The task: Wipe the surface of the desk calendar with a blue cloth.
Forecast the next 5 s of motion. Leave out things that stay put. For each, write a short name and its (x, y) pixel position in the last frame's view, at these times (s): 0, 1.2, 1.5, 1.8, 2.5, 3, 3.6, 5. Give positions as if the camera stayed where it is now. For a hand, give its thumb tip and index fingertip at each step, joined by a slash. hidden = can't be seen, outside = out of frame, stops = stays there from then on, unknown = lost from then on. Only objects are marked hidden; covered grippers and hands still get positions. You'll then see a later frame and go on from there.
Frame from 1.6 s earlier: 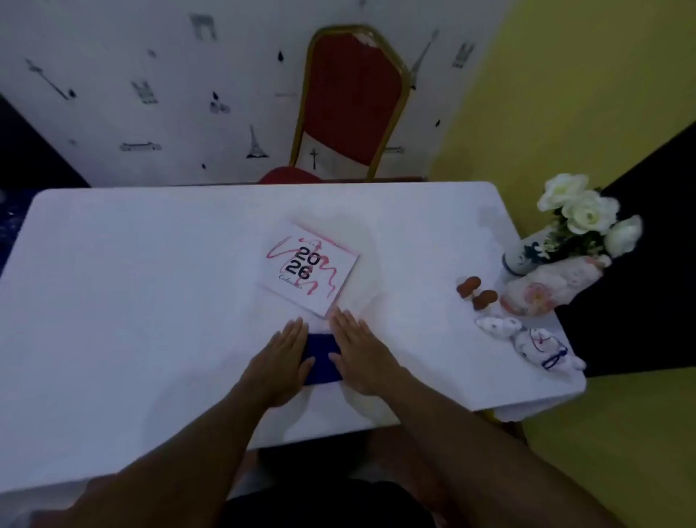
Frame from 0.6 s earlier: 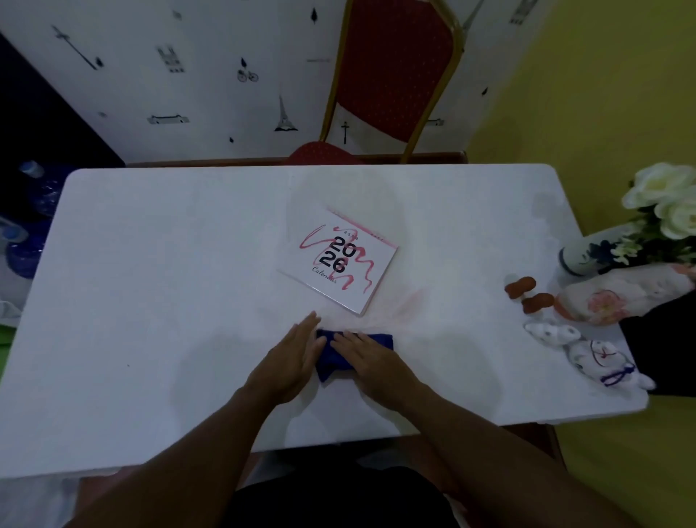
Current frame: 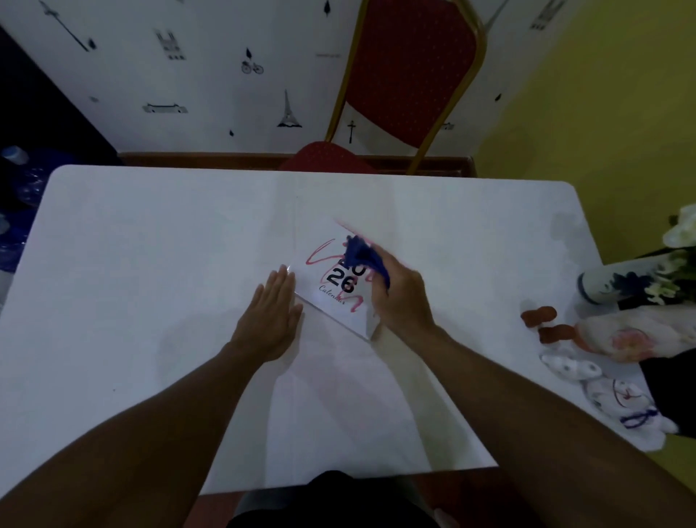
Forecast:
blue cloth: (365, 259) (334, 268) (354, 300) (342, 261) (352, 265) (364, 257) (352, 250) (374, 267)
right hand: (380, 273)/(374, 245) (324, 285)/(310, 256) (344, 317)/(324, 294) (331, 276)/(315, 249) (336, 281)/(325, 257) (352, 266)/(337, 249) (340, 257)/(323, 241) (358, 272)/(347, 251)

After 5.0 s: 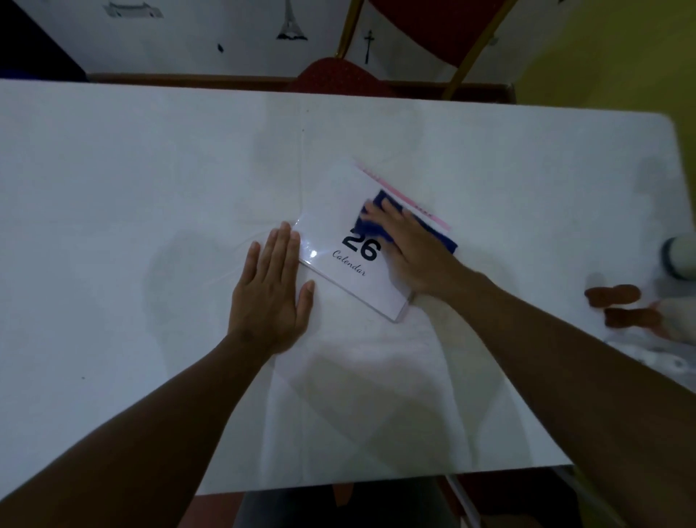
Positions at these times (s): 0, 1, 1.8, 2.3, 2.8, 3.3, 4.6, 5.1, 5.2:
blue cloth: (405, 230) (380, 273) (364, 263) (358, 218) (386, 233) (375, 273) (374, 290) (389, 315) (390, 314)
left hand: (307, 279)/(288, 233) (306, 280)/(288, 233) (307, 279)/(290, 234) (308, 279)/(289, 233) (308, 279)/(288, 233) (307, 279)/(288, 233) (307, 280)/(290, 234) (366, 304)/(379, 256) (372, 307)/(384, 262)
right hand: (383, 236)/(369, 207) (364, 281)/(347, 247) (367, 235)/(361, 211) (342, 236)/(334, 199) (384, 252)/(364, 226) (381, 289)/(355, 266) (358, 323)/(342, 282) (408, 312)/(420, 288) (403, 314)/(420, 297)

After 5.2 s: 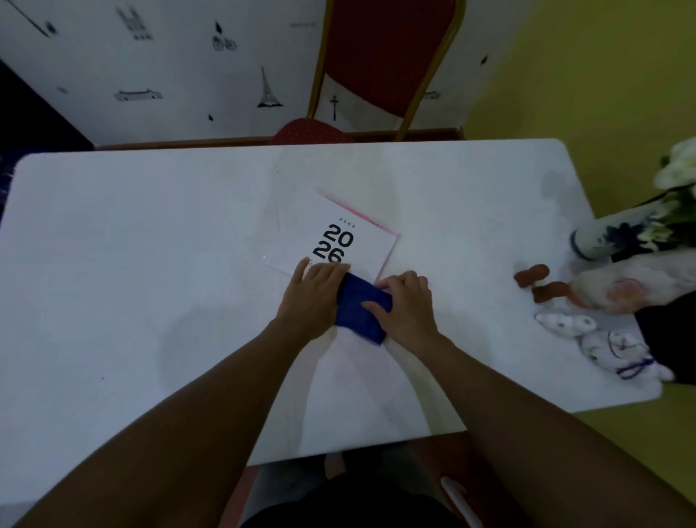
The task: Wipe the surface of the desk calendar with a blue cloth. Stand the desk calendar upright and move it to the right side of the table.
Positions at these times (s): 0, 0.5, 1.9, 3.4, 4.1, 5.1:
blue cloth: (356, 305) (358, 306) (350, 367) stops
2026 desk calendar: (333, 245) (333, 245) (334, 246) (348, 242) stops
left hand: (340, 300)/(346, 263) (326, 310)/(333, 301) (299, 243)/(285, 224) (295, 264)/(295, 236) (285, 280)/(290, 249) (302, 275)/(284, 222)
right hand: (366, 304)/(379, 290) (381, 314)/(367, 305) (365, 283)/(374, 272) (388, 269)/(392, 246) (397, 281)/(393, 252) (399, 273)/(417, 229)

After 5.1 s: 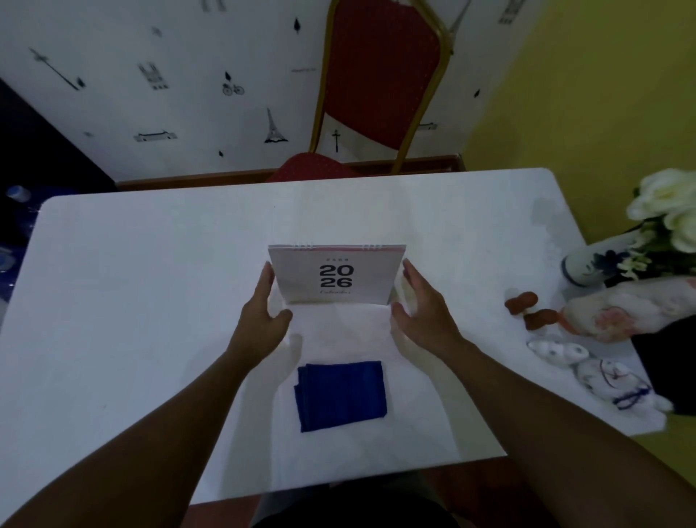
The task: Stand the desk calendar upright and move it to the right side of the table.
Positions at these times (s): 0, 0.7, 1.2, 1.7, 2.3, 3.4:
2026 desk calendar: (337, 274) (467, 240) (524, 245) (519, 247) (532, 250) (539, 250)
left hand: (292, 306)/(276, 256) (435, 248)/(428, 200) (496, 246)/(488, 204) (466, 264)/(471, 225) (485, 258)/(489, 221) (495, 254)/(496, 219)
right hand: (387, 302)/(404, 259) (498, 271)/(517, 239) (553, 280)/(578, 255) (547, 289)/(569, 271) (555, 299)/(576, 276) (563, 299)/(588, 277)

